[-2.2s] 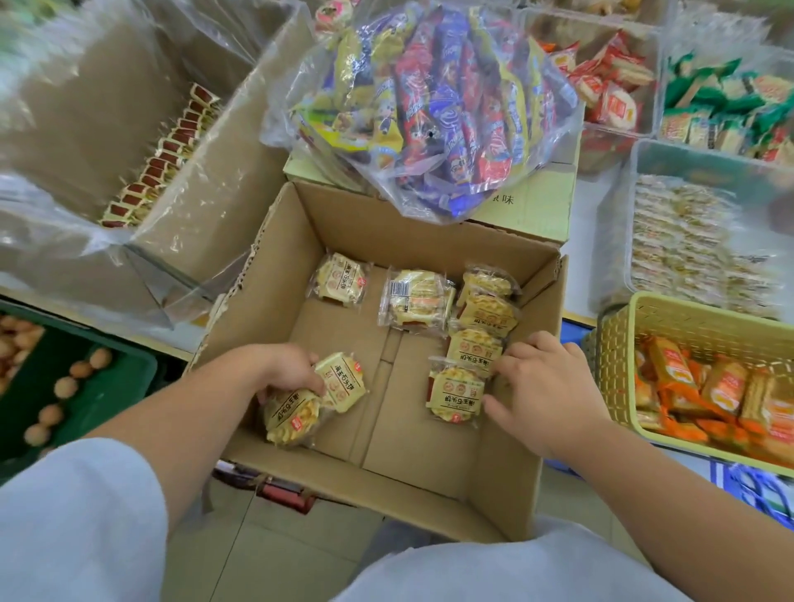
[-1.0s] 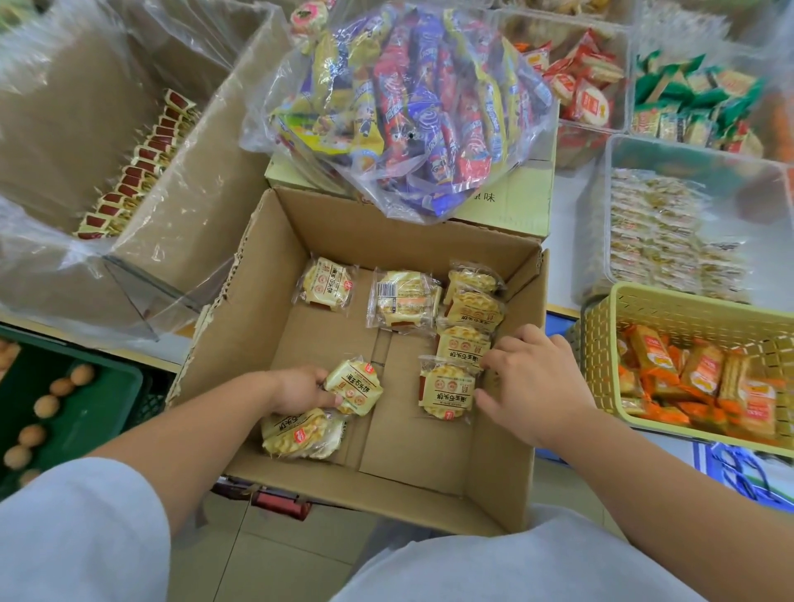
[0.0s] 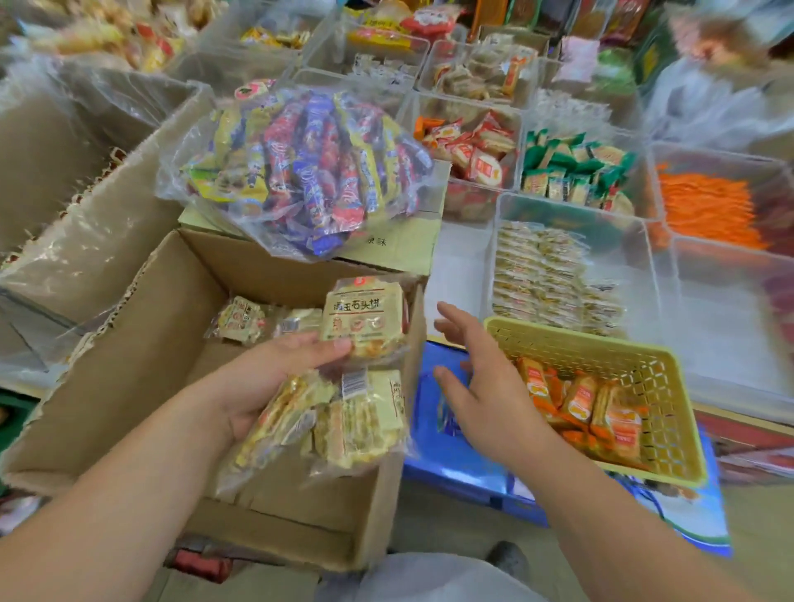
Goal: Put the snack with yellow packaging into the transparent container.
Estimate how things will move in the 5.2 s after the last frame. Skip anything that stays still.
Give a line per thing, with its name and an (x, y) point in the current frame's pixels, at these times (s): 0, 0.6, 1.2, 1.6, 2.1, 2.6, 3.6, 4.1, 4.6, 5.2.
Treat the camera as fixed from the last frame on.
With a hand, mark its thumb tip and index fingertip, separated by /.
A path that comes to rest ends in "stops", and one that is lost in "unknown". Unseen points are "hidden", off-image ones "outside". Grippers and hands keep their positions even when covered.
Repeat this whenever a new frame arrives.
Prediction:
yellow wrapped biscuit packet: (363, 318) (675, 433) (726, 401) (708, 376) (731, 331) (654, 256) (582, 287) (591, 275) (596, 279) (601, 283)
yellow wrapped biscuit packet: (362, 420) (783, 596) (791, 466) (724, 423) (739, 367) (626, 283) (618, 283) (638, 275) (736, 266) (707, 289)
yellow wrapped biscuit packet: (275, 422) (684, 550) (702, 440) (663, 421) (717, 402) (615, 320) (613, 324) (616, 309) (682, 355) (690, 356)
left hand: (352, 349)/(369, 357) (756, 482)/(779, 486) (750, 381)/(769, 417) (686, 357)/(673, 383) (689, 340)/(703, 348) (583, 277)/(594, 275) (573, 274)/(582, 278) (594, 265)/(614, 271) (668, 286)/(673, 301) (670, 296)/(680, 301)
right hand: (437, 368)/(438, 307) (758, 453)/(763, 394) (788, 423)/outside (790, 396)/outside outside (702, 255)/(688, 236) (612, 273)/(623, 279) (614, 275)/(604, 257) (731, 278)/(718, 268) (727, 332)/(714, 271)

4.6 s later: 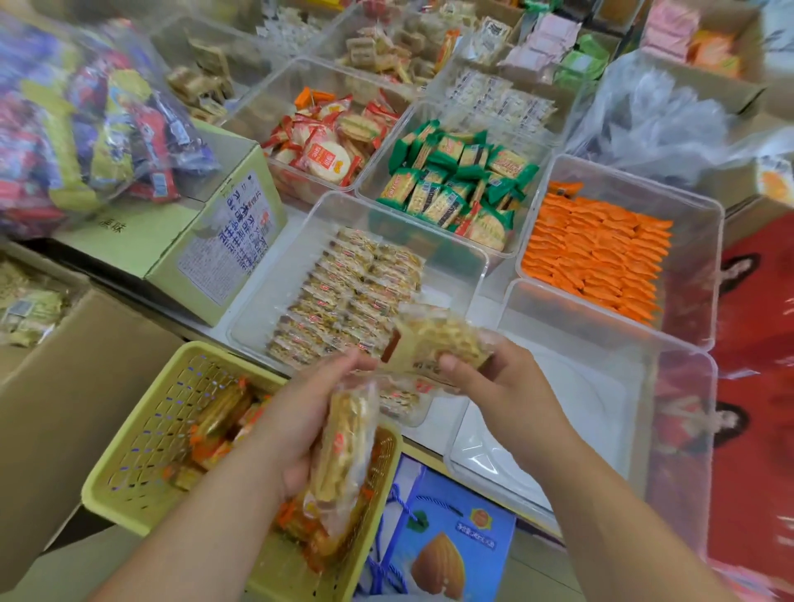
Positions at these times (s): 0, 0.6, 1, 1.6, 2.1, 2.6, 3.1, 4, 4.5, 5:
yellow wrapped biscuit packet: (440, 344) (407, 366) (416, 310) (428, 300) (422, 309) (427, 306) (436, 302) hidden hidden hidden
yellow wrapped biscuit packet: (341, 449) (367, 455) (353, 379) (334, 327) (341, 326) (350, 330) (421, 365) (424, 287) (423, 293) (407, 295)
left hand: (365, 350)/(385, 371) (381, 363)/(392, 373) (347, 305)/(365, 326) (316, 293)/(335, 300) (326, 302)/(328, 309) (337, 311)/(338, 310) (373, 318)/(395, 339) (383, 421)/(330, 400) (383, 421)/(330, 402) (386, 418)/(335, 398)
right hand: (437, 358)/(434, 339) (421, 431)/(422, 343) (436, 327)/(422, 301) (440, 295)/(444, 302) (443, 300)/(440, 307) (405, 356)/(387, 292) (443, 384)/(429, 348) (431, 285)/(443, 285) (442, 296)/(442, 305) (414, 304)/(419, 295)

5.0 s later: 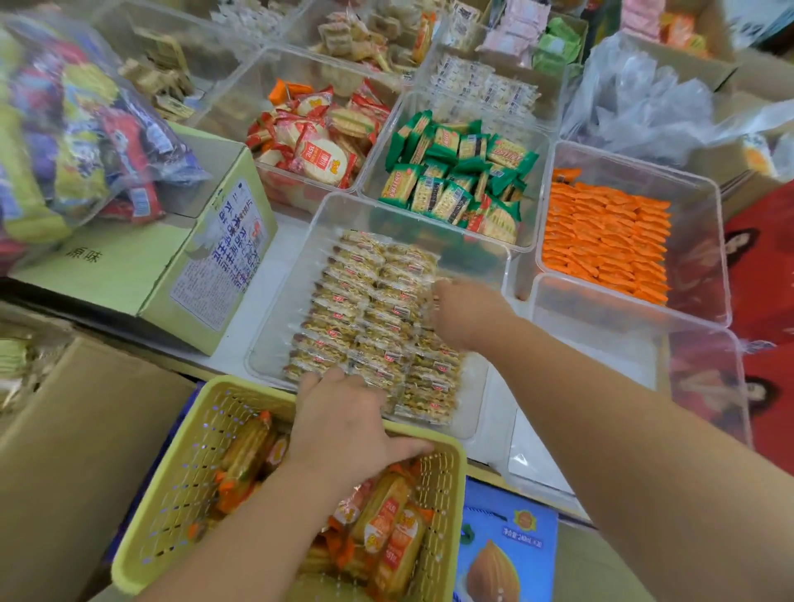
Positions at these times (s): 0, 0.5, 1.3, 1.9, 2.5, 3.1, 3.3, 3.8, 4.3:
yellow wrapped biscuit packet: (437, 304) (432, 331) hidden hidden hidden hidden hidden hidden hidden
yellow wrapped biscuit packet: hidden (2, 372) (2, 372) (2, 372) (2, 372) outside outside outside hidden
left hand: (439, 444)/(369, 424) (293, 503)/(284, 424) outside outside outside (1, 373)/(31, 370) outside/(13, 379) outside outside
right hand: (439, 311)/(440, 300) (320, 491)/(340, 445) outside outside outside outside outside outside outside

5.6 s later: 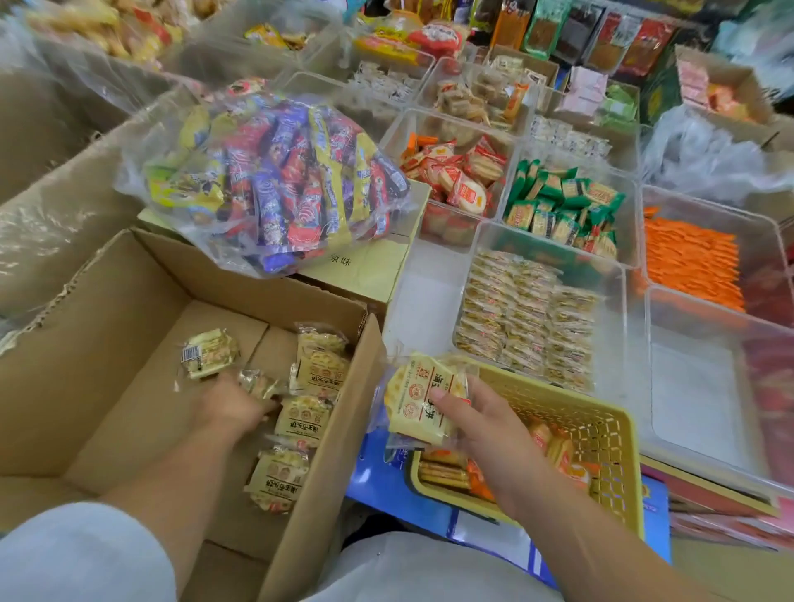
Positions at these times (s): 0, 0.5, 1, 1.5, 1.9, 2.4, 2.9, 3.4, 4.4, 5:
yellow wrapped biscuit packet: (424, 400) (524, 391) (708, 418) (678, 370) (637, 297) (582, 279) (570, 280) (572, 281) stops
yellow wrapped biscuit packet: (256, 385) (390, 352) (670, 438) (589, 370) (542, 317) (534, 322) (535, 330) (533, 328) stops
left hand: (278, 400)/(237, 377) (378, 353)/(400, 330) (732, 428)/(670, 416) (630, 371)/(581, 363) (556, 313)/(526, 305) (544, 316)/(524, 304) (539, 328)/(528, 307) (539, 326)/(527, 308) (537, 324)/(530, 306) (538, 322)/(533, 302)
right hand: (431, 390)/(430, 376) (557, 393)/(538, 365) (757, 417)/(723, 396) (715, 431)/(713, 366) (649, 311)/(657, 293) (597, 269)/(584, 261) (588, 279)/(576, 270) (550, 289)/(583, 267) (551, 302)/(580, 286) (544, 304)/(568, 288)

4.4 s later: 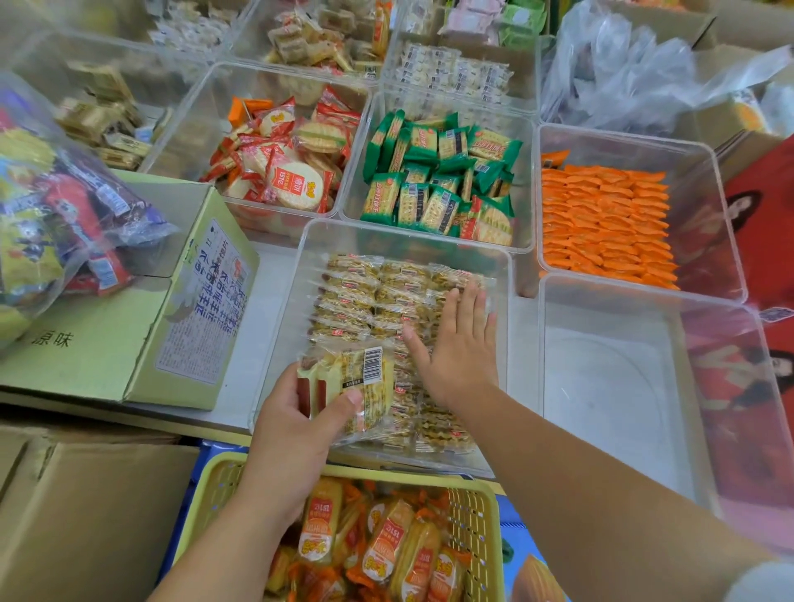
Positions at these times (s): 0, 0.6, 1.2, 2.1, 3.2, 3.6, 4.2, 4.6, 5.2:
yellow wrapped biscuit packet: (354, 389) (354, 388) (352, 389) (275, 487) (110, 585) (124, 579) (262, 408) (279, 416) (287, 416)
yellow wrapped biscuit packet: (314, 391) (313, 390) (312, 390) (235, 499) outside (63, 595) (83, 545) (47, 543) (92, 527)
left hand: (358, 390)/(344, 363) (358, 387)/(344, 360) (355, 387)/(341, 362) (264, 501)/(256, 455) (42, 543)/(132, 507) (94, 576)/(115, 527) (74, 515)/(103, 488) (26, 510)/(44, 490) (63, 494)/(88, 473)
right hand: (410, 327)/(458, 289) (405, 328)/(448, 290) (406, 305)/(453, 273) (398, 423)/(415, 368) outside outside/(108, 528) (281, 431)/(278, 385) (289, 445)/(284, 408) (307, 437)/(289, 401)

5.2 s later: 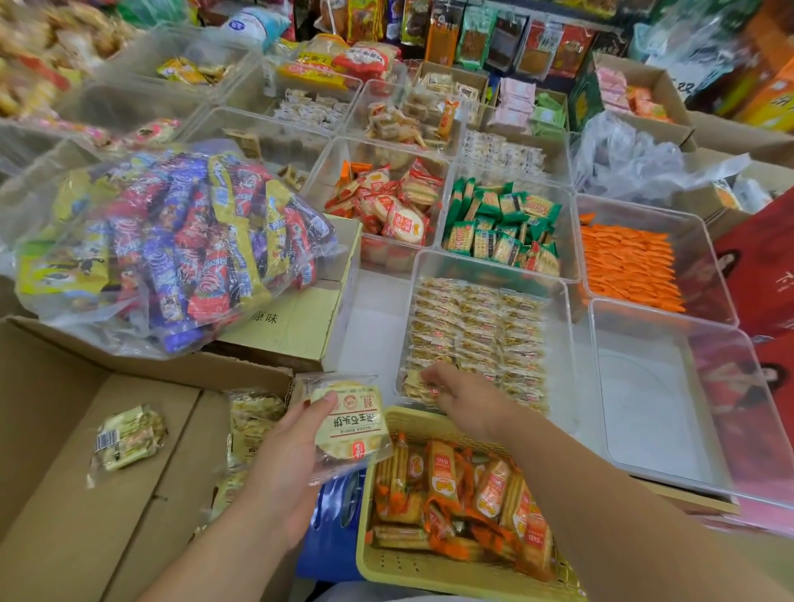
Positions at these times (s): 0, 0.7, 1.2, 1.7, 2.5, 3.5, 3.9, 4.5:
yellow wrapped biscuit packet: (349, 422) (433, 368) (426, 372) (427, 382) (425, 384) hidden hidden hidden
yellow wrapped biscuit packet: (128, 438) (128, 438) (128, 438) (128, 438) (128, 438) (128, 438) (146, 433) (171, 555)
left hand: (336, 398)/(339, 391) (396, 349)/(421, 362) (408, 380)/(402, 380) (418, 400)/(415, 400) (372, 437)/(366, 417) (112, 509)/(92, 454) (150, 470)/(136, 408) (162, 558)/(194, 537)
right hand: (443, 396)/(423, 373) (437, 394)/(431, 353) (422, 371)/(425, 352) (436, 384)/(423, 364) (430, 422)/(427, 373) outside/(194, 576) outside/(206, 562) outside/(192, 560)

